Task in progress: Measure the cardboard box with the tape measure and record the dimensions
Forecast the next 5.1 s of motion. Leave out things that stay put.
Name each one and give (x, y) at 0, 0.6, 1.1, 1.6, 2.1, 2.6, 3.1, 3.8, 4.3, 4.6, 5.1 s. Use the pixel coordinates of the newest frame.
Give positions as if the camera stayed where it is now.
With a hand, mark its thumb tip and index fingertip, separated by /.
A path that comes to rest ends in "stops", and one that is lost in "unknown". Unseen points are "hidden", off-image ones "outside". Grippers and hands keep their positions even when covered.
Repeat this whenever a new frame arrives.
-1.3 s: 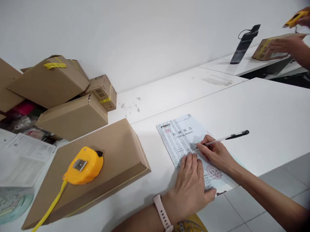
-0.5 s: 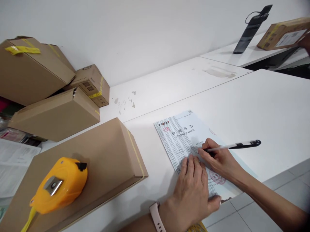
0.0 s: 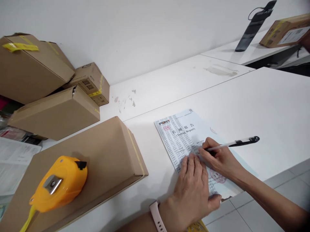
black and clear pen: (230, 145) (230, 144) (232, 143) (230, 143) (231, 143) (231, 142) (231, 142) (232, 141) (224, 155) (193, 156) (193, 156)
right hand: (198, 149)/(207, 155) (199, 147)/(207, 153) (199, 146)/(208, 153) (199, 147)/(208, 154) (200, 146)/(207, 152) (200, 147)/(208, 153) (200, 147)/(209, 153) (201, 145)/(208, 152) (203, 141)/(200, 138) (209, 143)/(196, 131) (211, 138)/(204, 130)

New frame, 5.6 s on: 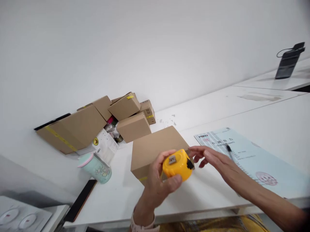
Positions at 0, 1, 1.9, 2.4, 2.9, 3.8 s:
yellow tape measure: (178, 166) (121, 156) (123, 157) (122, 155) (177, 185) (182, 182)
left hand: (181, 178)/(176, 154) (119, 152)/(124, 155) (120, 152)/(124, 152) (118, 150)/(124, 152) (179, 184)/(177, 175) (181, 180)/(179, 167)
right hand: (203, 150)/(191, 152) (178, 134)/(182, 140) unknown

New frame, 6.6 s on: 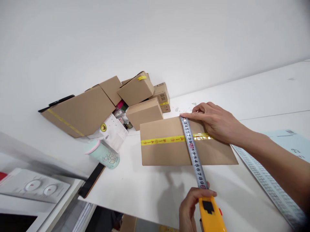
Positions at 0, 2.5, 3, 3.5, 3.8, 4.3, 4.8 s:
black and clear pen: hidden outside (305, 180) outside outside outside outside
yellow tape measure: (211, 215) hidden (247, 191) (238, 169) stops
flat cardboard box with yellow tape: (186, 142) (163, 149) stops
right hand: (200, 117)/(180, 117) outside outside outside outside outside outside

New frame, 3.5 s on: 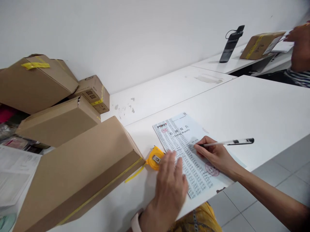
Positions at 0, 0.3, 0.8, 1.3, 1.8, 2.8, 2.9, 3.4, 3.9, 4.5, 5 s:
left hand: (181, 171)/(181, 157) (220, 189)/(200, 160) stops
right hand: (194, 145)/(198, 150) (194, 143)/(199, 149) (194, 146)/(201, 153) (194, 147)/(202, 153) (195, 146)/(202, 153) (196, 145)/(204, 152) stops

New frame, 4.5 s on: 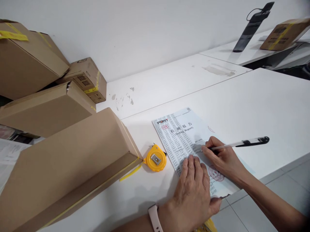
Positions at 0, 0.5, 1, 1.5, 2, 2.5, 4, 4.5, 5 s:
black and clear pen: (236, 144) (238, 144) (216, 157) (190, 159) stops
yellow tape measure: (156, 159) (156, 159) (156, 159) (159, 155) outside hidden (14, 179) (17, 171) (3, 169)
left hand: (222, 197)/(203, 164) (222, 197)/(203, 164) (220, 198)/(203, 166) (165, 158)/(160, 142) unknown
right hand: (201, 145)/(209, 153) (201, 145)/(209, 153) (205, 143)/(196, 136) (206, 142)/(194, 134) (170, 229)/outside (176, 106)/(175, 118) (136, 118)/(144, 131) (138, 117)/(148, 131) (139, 113)/(149, 126)

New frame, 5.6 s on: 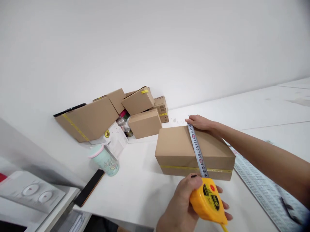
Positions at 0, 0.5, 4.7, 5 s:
yellow tape measure: (208, 200) (216, 209) hidden (230, 204)
left hand: (196, 179)/(206, 183) (198, 182)/(211, 188) unknown
right hand: (185, 122)/(192, 125) (185, 123)/(193, 126) outside/(282, 175) (297, 179)/(277, 178)

